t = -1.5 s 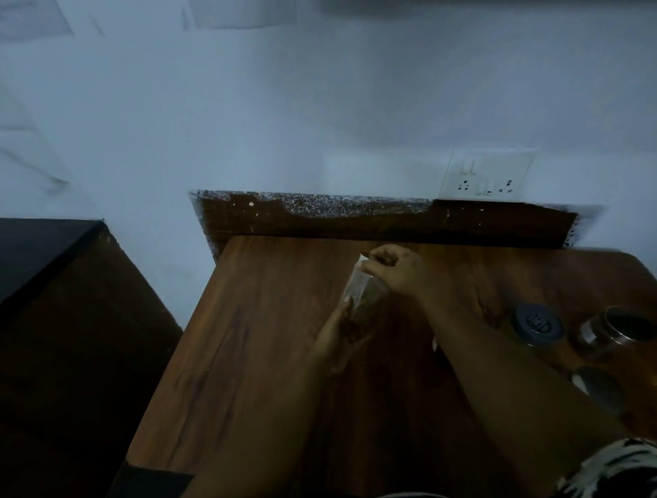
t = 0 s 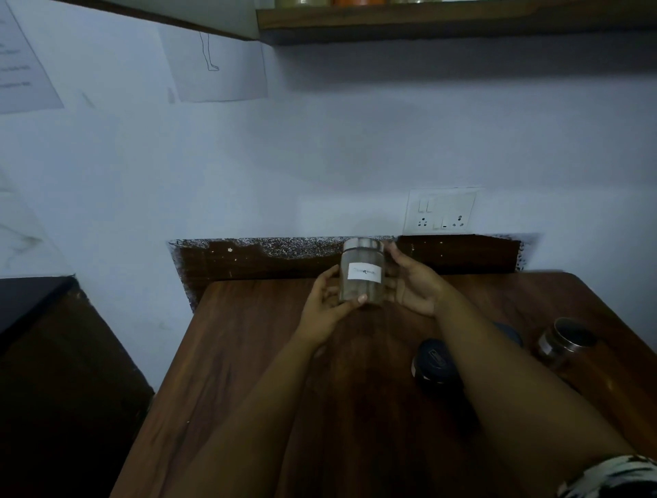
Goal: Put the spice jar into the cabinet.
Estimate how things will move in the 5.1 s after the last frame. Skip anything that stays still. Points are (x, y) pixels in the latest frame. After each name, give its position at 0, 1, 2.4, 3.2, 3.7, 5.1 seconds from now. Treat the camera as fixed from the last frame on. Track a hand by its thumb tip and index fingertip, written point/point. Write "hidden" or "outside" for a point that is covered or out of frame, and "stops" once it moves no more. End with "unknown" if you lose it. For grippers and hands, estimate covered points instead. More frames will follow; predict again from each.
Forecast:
steel-lidded glass cinnamon jar: (362, 272) (534, 1) outside stops
steel-lidded glass cloves jar: (559, 393) (559, 393) (559, 393) (559, 393) (559, 393) (499, 335)
left hand: (365, 300)/(342, 268) (508, 57)/(483, 15) (456, 2)/(433, 12) (453, 75)/(439, 22) (408, 335)/(377, 301) (555, 354)/(498, 327)
right hand: (384, 248)/(371, 248) (545, 56)/outside (482, 2)/outside (483, 85)/(522, 31) (452, 327)/(477, 300) (504, 307)/(507, 303)

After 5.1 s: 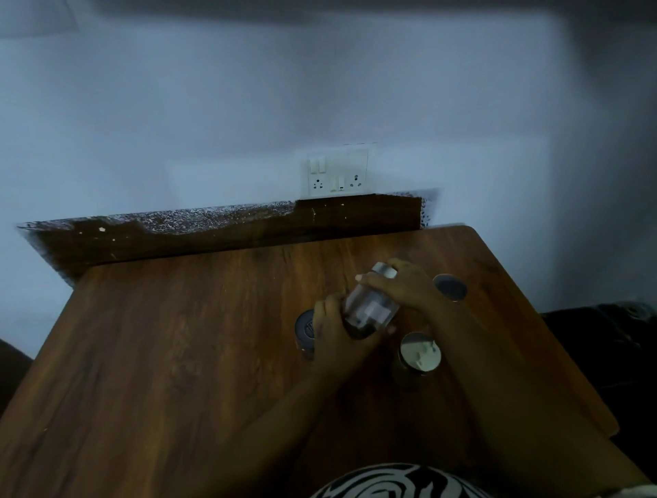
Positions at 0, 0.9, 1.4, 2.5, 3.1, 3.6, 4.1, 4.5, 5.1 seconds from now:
steel-lidded glass cloves jar: (372, 300) (385, 277) (393, 272) (396, 171) outside outside outside outside outside
left hand: (390, 323)/(351, 298) (370, 278)/(368, 277) (393, 294)/(374, 259) (391, 218)/(366, 176) outside outside outside outside outside
right hand: (357, 276)/(371, 270) (390, 249)/(384, 252) (399, 228)/(386, 240) (412, 206)/(417, 143) outside outside outside outside outside

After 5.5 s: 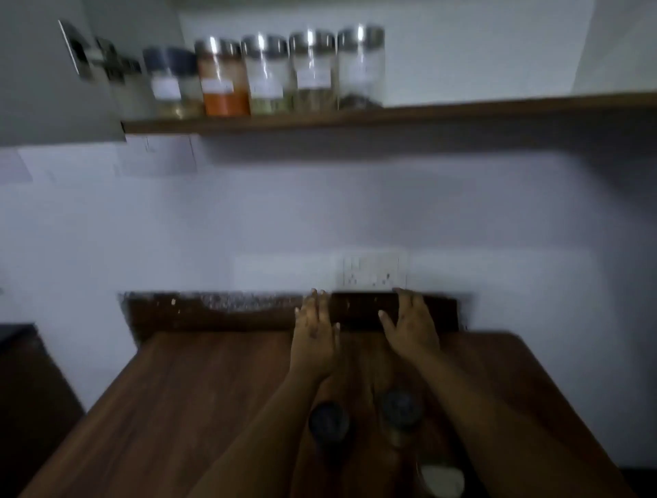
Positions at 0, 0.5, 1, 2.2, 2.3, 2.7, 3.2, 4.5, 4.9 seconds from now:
grey-lidded black pepper jar: (331, 429) (318, 433) (300, 377) (247, 336) (249, 335) (248, 318) (244, 300) (409, 59) (403, 64)
left hand: (335, 321)/(319, 292) (297, 439)/(275, 407) (319, 431)/(287, 381) (282, 362)/(283, 325) (292, 370)/(284, 322) (281, 348)/(282, 306) (278, 331)/(277, 294) (367, 101)/(361, 118) (366, 102)/(362, 118)
right hand: (381, 310)/(396, 289) (316, 466)/(320, 403) (312, 376)/(328, 354) (284, 321)/(293, 317) (280, 319)/(297, 319) (303, 294)/(301, 297) (291, 330)/(313, 280) (410, 101)/(440, 51) (409, 103)/(430, 79)

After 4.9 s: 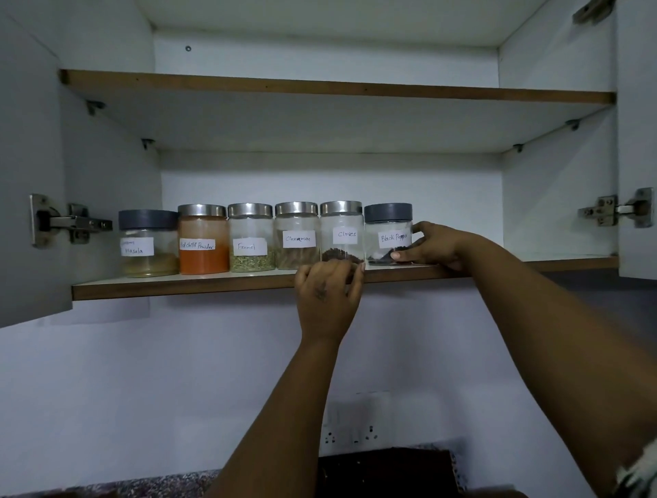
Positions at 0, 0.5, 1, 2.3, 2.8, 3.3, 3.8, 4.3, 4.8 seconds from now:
left hand: (356, 263)/(351, 276) (355, 266)/(353, 277) (355, 266)/(350, 279) outside outside outside outside outside outside/(454, 476)
right hand: (391, 260)/(402, 236) (390, 264)/(400, 247) (391, 260)/(416, 234) outside outside outside outside outside outside/(505, 438)

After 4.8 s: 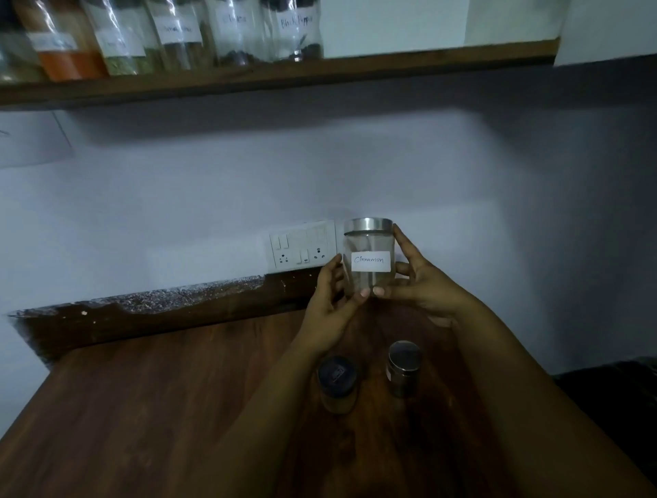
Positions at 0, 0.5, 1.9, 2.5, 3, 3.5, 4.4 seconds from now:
steel-lidded glass cinnamon jar: (370, 258) outside (346, 8) stops
grey-lidded coriander powder jar: (337, 384) (337, 384) (337, 384) (337, 384) (337, 384) (337, 384) (323, 382)
left hand: (364, 290)/(342, 254) (335, 48)/outside (302, 63)/(286, 70) (302, 65)/(285, 70) (313, 191)/(283, 155) (304, 384)/(277, 360) (290, 407)/(258, 380)
right hand: (375, 292)/(389, 225) (337, 44)/outside (344, 51)/(369, 32) (360, 35)/(391, 46) (370, 157)/(389, 128) (373, 350)/(391, 343) (321, 392)/(318, 349)

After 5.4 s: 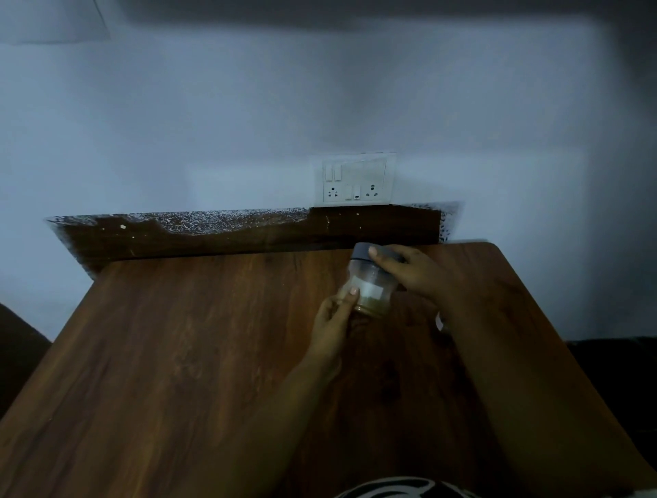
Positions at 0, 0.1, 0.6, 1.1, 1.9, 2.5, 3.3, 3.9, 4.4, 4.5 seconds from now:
grey-lidded coriander powder jar: (371, 279) (371, 280) (361, 278) (373, 274) (361, 260) (489, 134) outside outside stops
left hand: (360, 294)/(357, 295) (354, 290)/(356, 294) (353, 290)/(349, 293) (342, 283)/(357, 285) (371, 287)/(332, 242) (462, 192)/(403, 121) outside outside outside outside
right hand: (370, 250)/(370, 253) (364, 260)/(370, 256) (362, 254)/(371, 258) (380, 242)/(378, 247) (369, 284)/(367, 240) (463, 183)/(474, 127) outside outside outside outside

